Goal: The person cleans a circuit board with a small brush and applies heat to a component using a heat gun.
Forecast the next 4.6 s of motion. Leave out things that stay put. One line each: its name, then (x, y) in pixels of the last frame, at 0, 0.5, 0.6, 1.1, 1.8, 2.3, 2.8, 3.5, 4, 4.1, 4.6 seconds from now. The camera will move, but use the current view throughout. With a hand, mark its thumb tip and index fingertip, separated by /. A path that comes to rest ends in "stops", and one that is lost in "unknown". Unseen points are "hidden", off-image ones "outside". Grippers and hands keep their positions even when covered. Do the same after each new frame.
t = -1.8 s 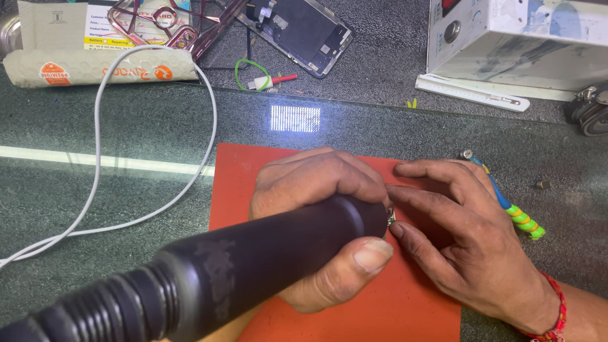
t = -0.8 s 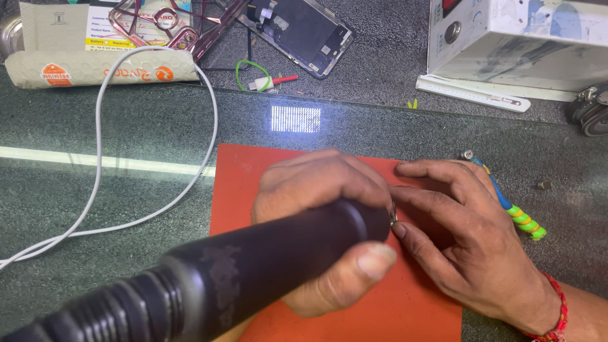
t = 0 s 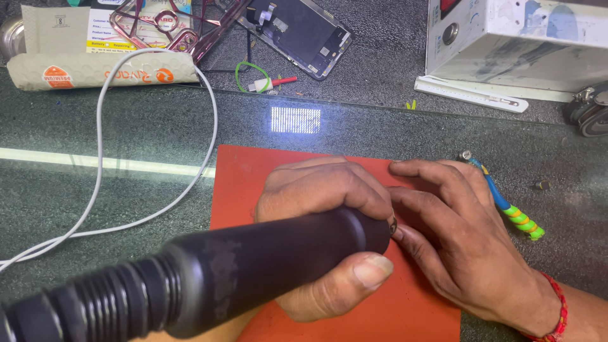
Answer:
black heat gun: (269, 263) (274, 265) (274, 265) (275, 266) (267, 270) (267, 267) (249, 257) (258, 258) (286, 267) (275, 268) (278, 260)
left hand: (385, 272)/(368, 221) (390, 274)/(370, 225) (389, 274)/(365, 228) (393, 275)/(368, 226) (385, 272)/(369, 219) (385, 273)/(369, 221) (374, 251)/(360, 208) (371, 248)/(358, 204) (384, 273)/(373, 215) (377, 276)/(368, 219) (386, 262)/(370, 207)
right hand: (398, 233)/(391, 193) (396, 235)/(400, 167) (397, 236)/(396, 170) (395, 235)/(388, 183) (396, 229)/(392, 191) (400, 230)/(391, 189) (402, 224)/(392, 187) stops

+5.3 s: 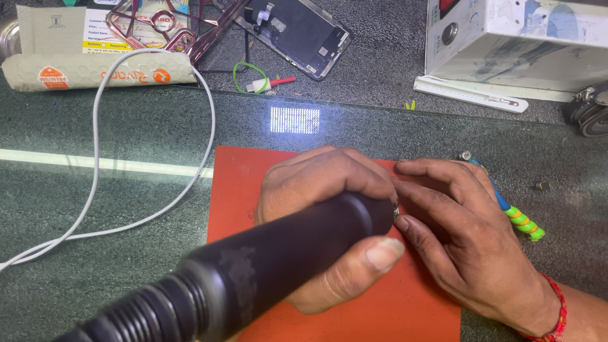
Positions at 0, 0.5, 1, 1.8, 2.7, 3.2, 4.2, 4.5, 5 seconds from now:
black heat gun: (283, 259) (270, 256) (258, 258) (276, 275) (270, 265) stops
left hand: (392, 258)/(369, 202) (380, 243)/(362, 198) (373, 248)/(364, 195) (387, 281)/(370, 222) (382, 270)/(364, 217) (383, 268)/(365, 216) (376, 250)/(364, 195) (385, 257)/(363, 206) (385, 260)/(362, 207)
right hand: (402, 222)/(393, 186) (402, 222)/(392, 183) (400, 223)/(390, 184) (402, 222)/(393, 185) (399, 222)/(411, 152) (399, 226)/(441, 137) (400, 224)/(429, 147) (400, 223)/(399, 160) (397, 222)/(403, 189)

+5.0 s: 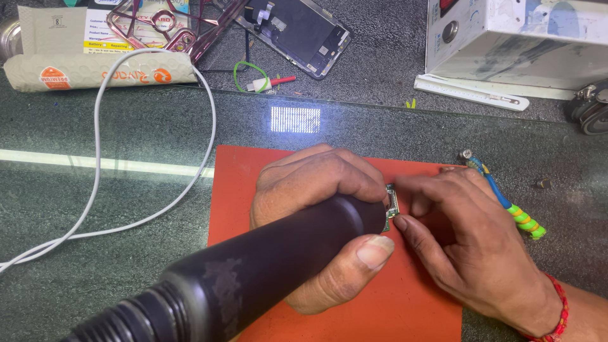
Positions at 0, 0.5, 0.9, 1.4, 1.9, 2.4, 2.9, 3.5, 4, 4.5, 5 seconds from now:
black heat gun: (270, 265) (266, 265) (255, 283) (239, 270) (238, 249) (276, 285) (267, 275) (272, 252) (285, 274) (263, 267) (263, 253)
left hand: (389, 259)/(365, 206) (383, 260)/(361, 212) (393, 276)/(368, 212) (365, 245)/(345, 188) (376, 241)/(358, 187) (385, 299)/(375, 233) (396, 286)/(379, 223) (375, 242)/(368, 200) (393, 284)/(376, 228) (389, 273)/(376, 219) (385, 252)/(367, 202)
right hand: (400, 221)/(406, 188) (401, 227)/(413, 225) (400, 222)/(399, 190) (400, 224)/(397, 186) (402, 226)/(396, 188) (402, 226)/(392, 181) (403, 227)/(394, 187) stops

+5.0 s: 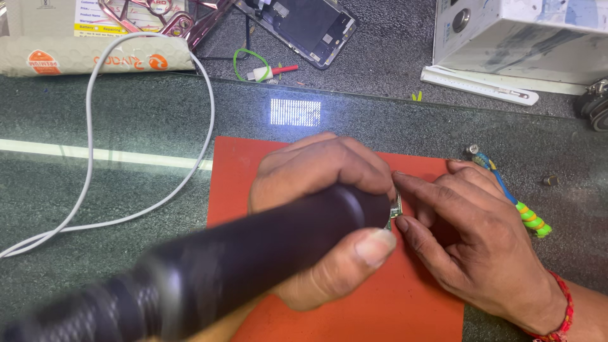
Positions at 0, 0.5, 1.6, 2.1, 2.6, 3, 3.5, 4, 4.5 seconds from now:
black heat gun: (262, 250) (268, 247) (286, 260) (288, 263) (264, 267) (267, 269) (276, 274) (276, 277) (270, 269)
left hand: (388, 250)/(369, 198) (386, 240)/(370, 196) (385, 268)/(374, 215) (387, 280)/(375, 220) (375, 272)/(363, 213) (384, 269)/(368, 211) (386, 284)/(373, 222) (393, 289)/(378, 220) (393, 268)/(368, 211)

